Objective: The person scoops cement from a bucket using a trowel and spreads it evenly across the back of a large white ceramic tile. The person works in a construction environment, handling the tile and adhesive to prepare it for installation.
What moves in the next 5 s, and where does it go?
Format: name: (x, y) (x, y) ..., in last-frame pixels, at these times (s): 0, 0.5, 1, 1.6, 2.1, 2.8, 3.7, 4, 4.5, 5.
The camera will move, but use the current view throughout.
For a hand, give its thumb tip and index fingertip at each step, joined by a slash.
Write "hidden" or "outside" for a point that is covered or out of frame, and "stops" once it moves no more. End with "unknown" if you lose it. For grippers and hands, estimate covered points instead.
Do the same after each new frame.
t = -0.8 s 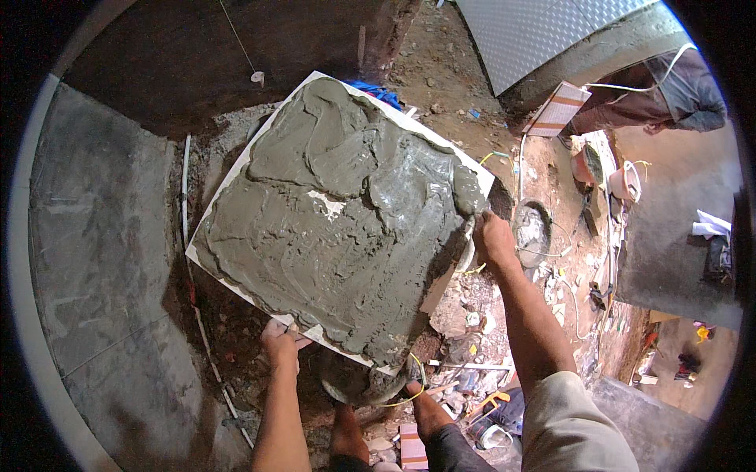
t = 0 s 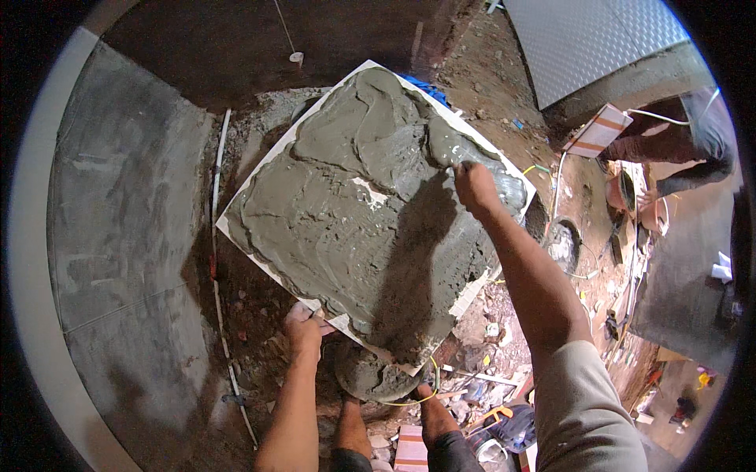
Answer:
cement-covered trowel: (450, 153) (408, 180) (412, 226) (477, 170) (434, 126) (498, 244) (423, 363) (427, 386) (399, 379) (400, 369)
left hand: (320, 313)/(317, 299) (319, 311)/(316, 304) (320, 311)/(313, 303) (316, 308)/(308, 299) (309, 309)/(300, 298) (306, 313)/(301, 306) (312, 307)/(307, 301) (310, 311)/(311, 312) (361, 385)/(340, 368) (368, 390)/(353, 375)
right hand: (457, 166)/(460, 174) (414, 195)/(419, 198) (447, 229)/(451, 236) (488, 193)/(492, 194) (445, 150)/(450, 148) (521, 259)/(517, 268) (446, 391)/(446, 380) (443, 414)/(444, 403) (419, 389)/(419, 372) (409, 379)/(412, 374)

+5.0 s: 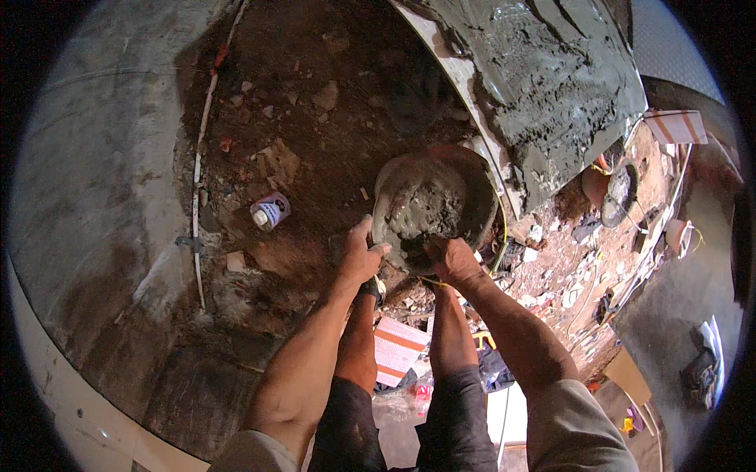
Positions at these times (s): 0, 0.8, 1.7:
cement-covered trowel: (425, 236) (419, 254) (529, 10)
left hand: (384, 248)/(370, 221) (348, 278)/(330, 264) (393, 381)/(373, 372)
right hand: (435, 253)/(437, 248) (459, 289)/(452, 284) (550, 41)/(551, 52)

